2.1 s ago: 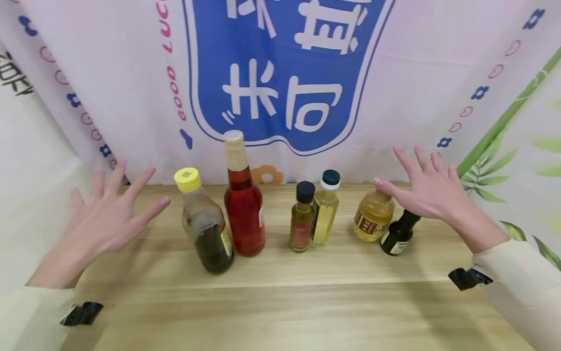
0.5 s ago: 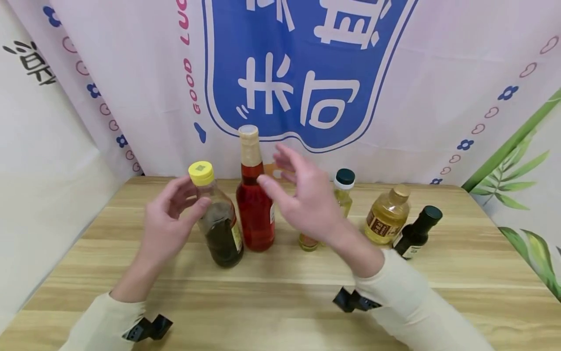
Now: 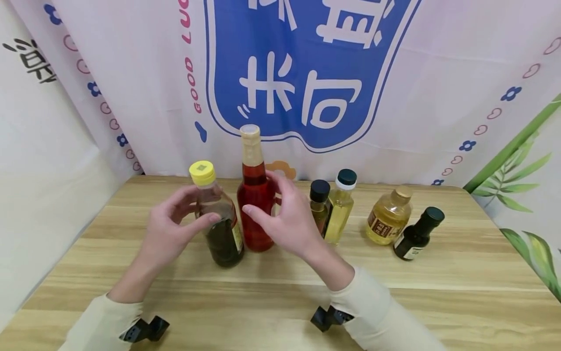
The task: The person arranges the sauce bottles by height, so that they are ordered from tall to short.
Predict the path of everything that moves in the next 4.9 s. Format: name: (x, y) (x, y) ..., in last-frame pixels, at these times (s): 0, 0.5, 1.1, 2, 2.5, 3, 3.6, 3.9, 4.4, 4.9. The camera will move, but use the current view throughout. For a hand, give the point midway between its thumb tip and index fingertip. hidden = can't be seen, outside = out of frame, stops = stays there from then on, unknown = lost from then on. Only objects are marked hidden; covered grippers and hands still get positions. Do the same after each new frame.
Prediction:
tall red bottle with cream cap: (256, 199) (256, 200) (256, 200) (256, 200) (255, 200) (255, 199) (256, 199) (255, 188) (248, 171) (246, 162)
right hand: (246, 188) (246, 193) (247, 194) (246, 196) (246, 197) (246, 196) (246, 196) (243, 186) (237, 167) (238, 159)

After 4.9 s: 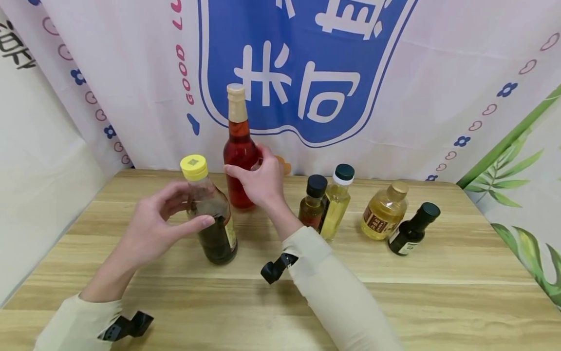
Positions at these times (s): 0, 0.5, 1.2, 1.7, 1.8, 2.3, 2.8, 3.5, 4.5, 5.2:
tall red bottle with cream cap: (241, 157) (238, 155) (232, 151) stops
right hand: (232, 153) (230, 151) (224, 148) (223, 147) (224, 147) (223, 147) (222, 148) (232, 141) (317, 134) (326, 189)

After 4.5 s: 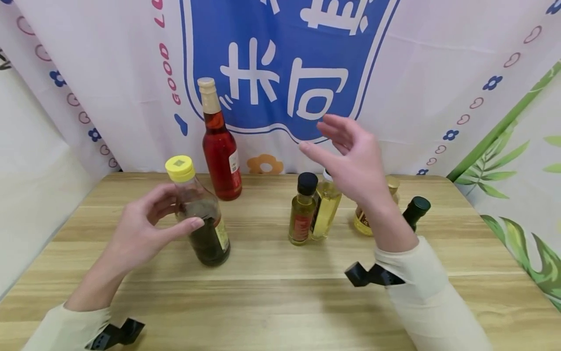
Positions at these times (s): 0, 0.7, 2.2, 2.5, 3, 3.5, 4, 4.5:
dark sauce bottle with yellow cap: (200, 214) (200, 214) (199, 213) (199, 213) (200, 214) (200, 214) (211, 206) (231, 177)
left hand: (190, 204) (190, 205) (186, 207) (187, 208) (193, 215) (194, 216) (204, 205) (223, 174)
right hand: (305, 131) (317, 187) (321, 196) stops

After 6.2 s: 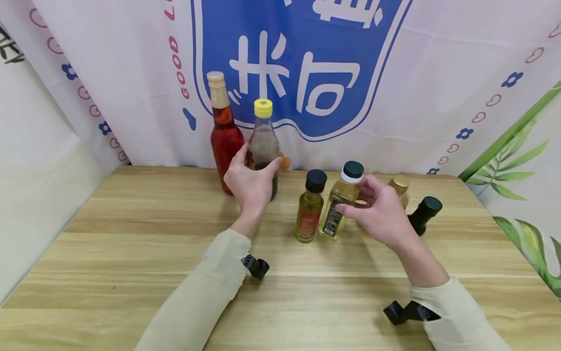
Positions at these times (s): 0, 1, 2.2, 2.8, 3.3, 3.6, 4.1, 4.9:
left hand: (258, 148) (257, 149) (255, 149) (259, 158) (291, 182) (302, 192) (305, 197) (305, 199)

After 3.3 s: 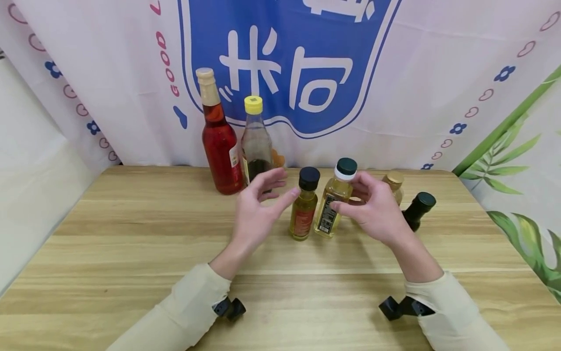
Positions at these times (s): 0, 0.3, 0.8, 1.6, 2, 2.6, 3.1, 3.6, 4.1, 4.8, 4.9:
square oil bottle with green and white cap: (336, 197) (335, 197) (336, 197) (336, 197) (336, 195) (339, 188) (333, 175) (315, 153) (297, 153) (290, 156) (290, 155)
left hand: (284, 180) (296, 190) (299, 195) stops
right hand: (327, 193) (327, 192) (327, 192) (327, 191) (328, 190) (333, 184) (323, 170) (309, 150) (291, 147) (281, 151) (281, 150)

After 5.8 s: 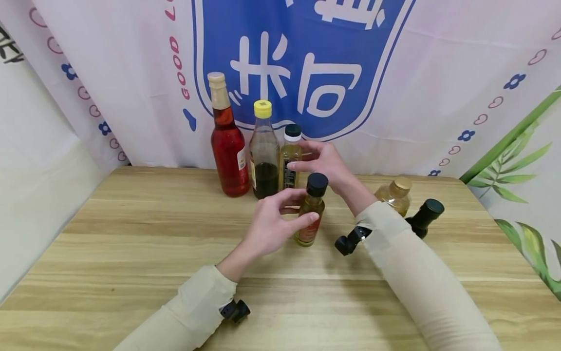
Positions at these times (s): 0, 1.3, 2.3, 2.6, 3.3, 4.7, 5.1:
small oil bottle with black cap and red label: (311, 211) (311, 211) (311, 211) (312, 211) (311, 210) (311, 206) (317, 183)
left hand: (305, 203) (305, 203) (305, 203) (306, 203) (305, 203) (305, 199) (311, 176)
right hand: (282, 154) (363, 145) (418, 201) (418, 211) stops

